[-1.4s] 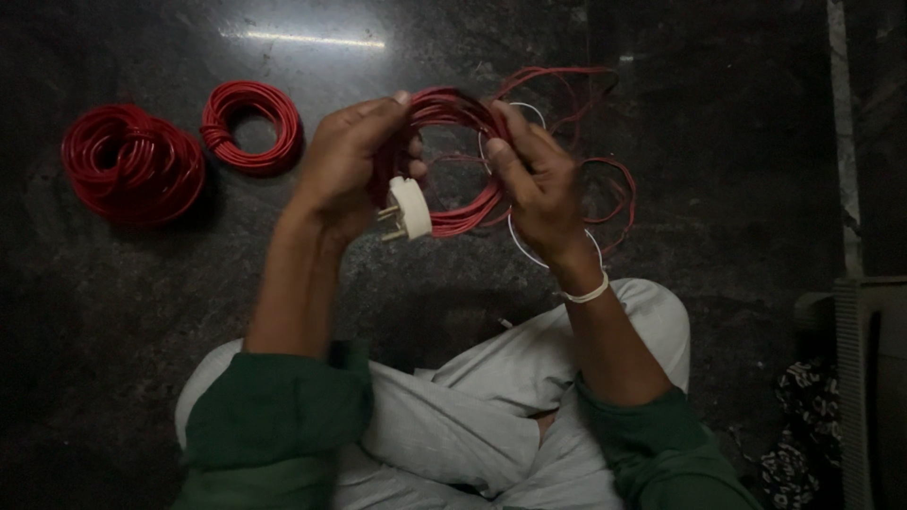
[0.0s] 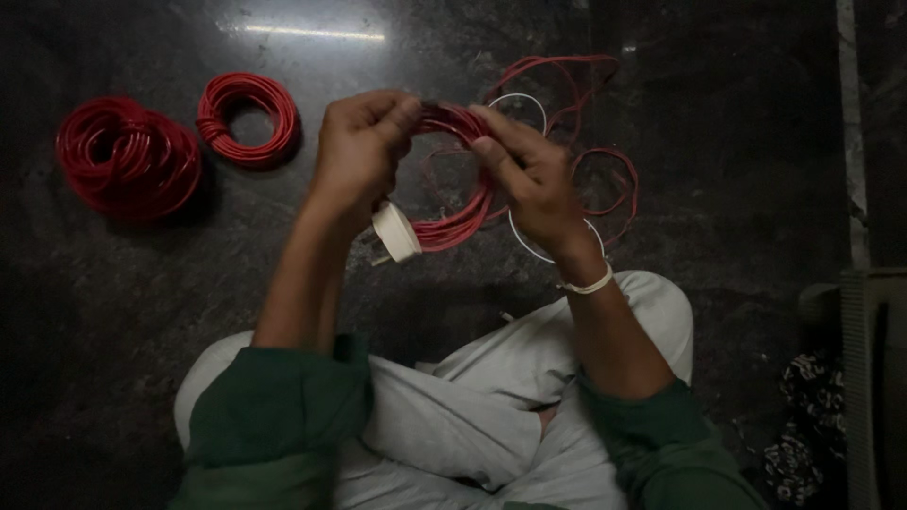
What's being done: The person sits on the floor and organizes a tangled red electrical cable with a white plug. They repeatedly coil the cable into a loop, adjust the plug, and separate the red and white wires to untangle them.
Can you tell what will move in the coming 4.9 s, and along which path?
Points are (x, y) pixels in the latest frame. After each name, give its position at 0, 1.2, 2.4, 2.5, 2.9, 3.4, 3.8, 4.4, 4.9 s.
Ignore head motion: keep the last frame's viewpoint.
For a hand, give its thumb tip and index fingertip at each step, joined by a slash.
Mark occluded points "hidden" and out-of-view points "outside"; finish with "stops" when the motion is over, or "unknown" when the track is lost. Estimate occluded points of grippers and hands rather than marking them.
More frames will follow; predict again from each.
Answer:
red cable with white plug: (437, 176) (424, 155) (439, 174) (439, 171) (426, 152) (422, 149) (428, 155) (431, 174) (426, 158)
left hand: (411, 101)/(424, 108) (384, 81)/(402, 92) (419, 99)/(434, 106) (415, 96)/(432, 103) (385, 79)/(403, 79) (378, 76)/(398, 79) (390, 82)/(410, 95) (403, 96)/(417, 130) (382, 87)/(403, 89)
right hand: (481, 142)/(470, 105) (466, 152)/(470, 103) (475, 147)/(470, 105) (478, 145)/(472, 104) (493, 135)/(478, 109) (455, 155)/(461, 99) (470, 155)/(464, 113) (471, 157)/(463, 115) (470, 165)/(466, 114)

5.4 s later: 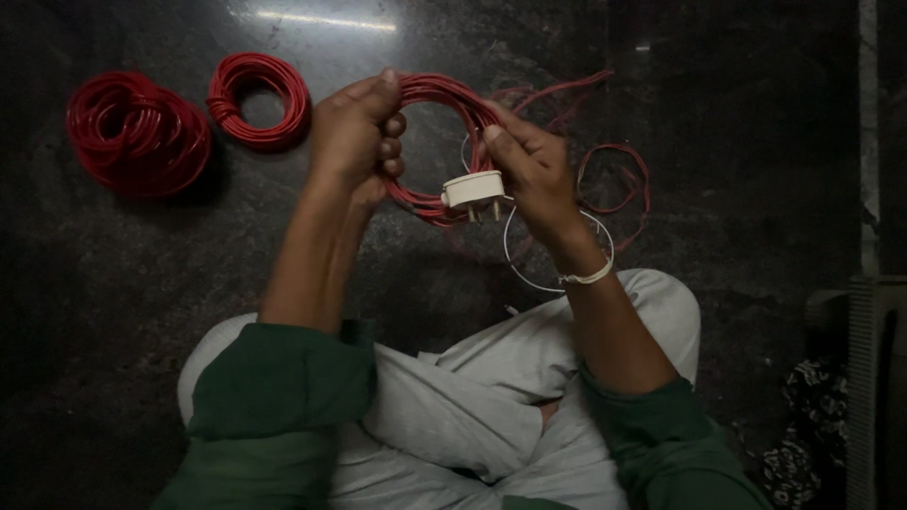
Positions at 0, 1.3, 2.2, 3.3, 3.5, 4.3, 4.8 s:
red cable with white plug: (439, 150) (443, 173) (439, 159) (444, 168) (444, 171) (445, 175) (449, 178)
left hand: (394, 73)/(410, 82) (436, 97)/(441, 115) (419, 79)/(429, 98) (448, 110)/(445, 96) (448, 106)/(449, 97) (445, 111)/(448, 109) (443, 110)/(451, 109)
right hand: (494, 130)/(478, 99) (491, 139)/(471, 117) (492, 131)/(465, 130) (500, 131)/(475, 129) (495, 132)/(471, 138) (499, 131)/(475, 144) (503, 128)/(475, 136)

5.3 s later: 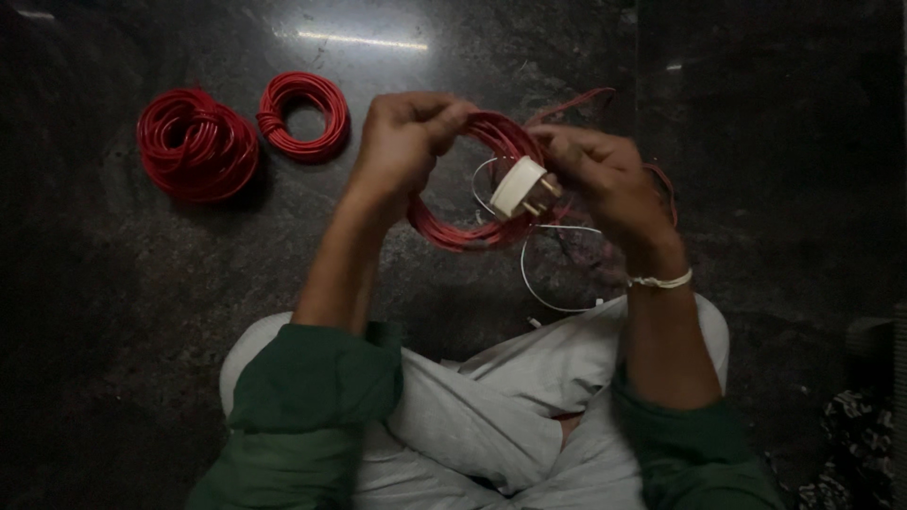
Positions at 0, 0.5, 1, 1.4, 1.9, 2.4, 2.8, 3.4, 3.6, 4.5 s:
red cable with white plug: (478, 181) (486, 160) (479, 175) (470, 152) (462, 141) (481, 145) (470, 158) (461, 151) (426, 126) (463, 151)
left hand: (462, 109)/(471, 113) (446, 88)/(465, 89) (458, 105)/(469, 105) (434, 81)/(441, 79) (410, 73)/(422, 75) (422, 88)/(439, 85) (448, 90)/(458, 95) (416, 81)/(436, 93) (372, 51)/(392, 77) (415, 74)/(436, 82)
right hand: (557, 138)/(526, 133) (576, 135)/(562, 109) (591, 141)/(577, 122) (562, 156)/(546, 132) (531, 155)/(527, 116) (506, 162)/(512, 111) (508, 178)/(501, 137) (513, 192)/(513, 115) (518, 201)/(512, 135) (508, 162)/(531, 94)

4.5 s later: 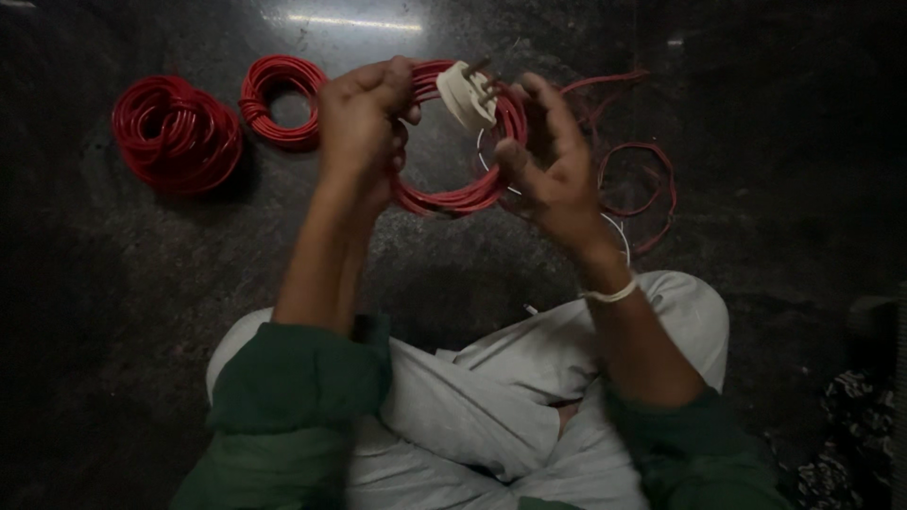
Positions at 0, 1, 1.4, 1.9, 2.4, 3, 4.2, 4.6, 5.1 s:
red cable with white plug: (453, 139) (414, 113) (405, 108) (408, 104) (400, 98) (395, 99) (392, 100) (398, 103) (409, 113)
left hand: (401, 60)/(424, 68) (342, 38)/(379, 50) (324, 30)/(366, 38) (325, 25)/(367, 35) (311, 13)/(355, 23) (305, 9)/(349, 22) (303, 16)/(342, 41) (307, 16)/(349, 37) (335, 27)/(366, 40)
right hand: (499, 149)/(523, 78) (506, 159)/(495, 138) (518, 171)/(504, 160) (531, 139)/(526, 121) (487, 160)/(471, 150) (525, 167)/(508, 166) (563, 127)/(540, 124) (543, 151)/(527, 138) (485, 160)/(475, 160)

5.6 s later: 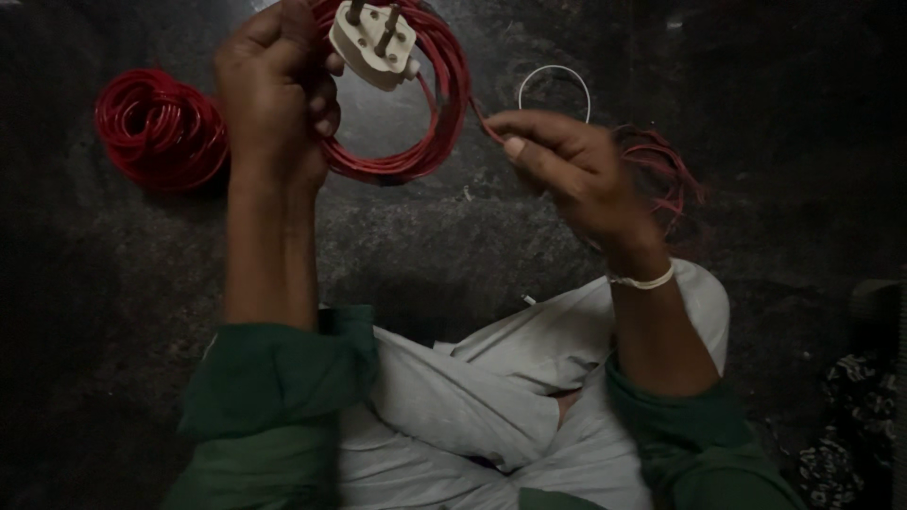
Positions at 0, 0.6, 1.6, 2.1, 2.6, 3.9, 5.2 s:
red cable with white plug: (390, 89) (391, 93) (432, 89) (466, 95) (480, 105) (460, 174) (362, 111)
left hand: (298, 7)/(327, 33) (303, 4)/(339, 40) (340, 47)/(373, 38) (379, 72)/(408, 57) (383, 42)/(447, 60) (444, 96)/(470, 113) (300, 3)/(330, 10)
right hand: (516, 146)/(491, 130) (561, 110)/(539, 97) (471, 159)/(506, 92) (500, 137)/(517, 88) (524, 135)/(528, 71) (510, 168)/(491, 117) (559, 132)/(543, 113)

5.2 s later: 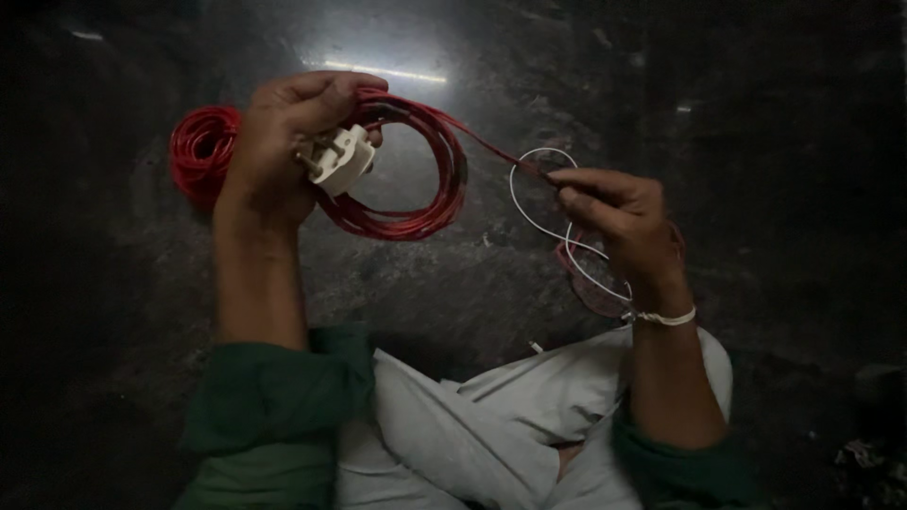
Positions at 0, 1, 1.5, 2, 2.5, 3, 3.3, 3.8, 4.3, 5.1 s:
red cable with white plug: (391, 164) (395, 156) (396, 154) (399, 144) (410, 150) (415, 142) (419, 155) (423, 142) (433, 141) (449, 141)
left hand: (350, 77)/(374, 81) (345, 73)/(372, 78) (352, 71)/(378, 76) (347, 59)/(372, 68) (351, 67)/(382, 75) (340, 59)/(379, 64) (363, 74)/(391, 78) (349, 62)/(387, 67) (356, 65)/(395, 69) (370, 75)/(403, 74)
right hand: (568, 194)/(555, 176) (566, 171)/(565, 158) (522, 196)/(514, 183) (512, 197)/(513, 179) (564, 185)/(562, 167) (532, 196)/(536, 176) (562, 181)/(563, 164) (533, 191)/(529, 163) (525, 198)/(521, 168) (511, 196)/(523, 161)

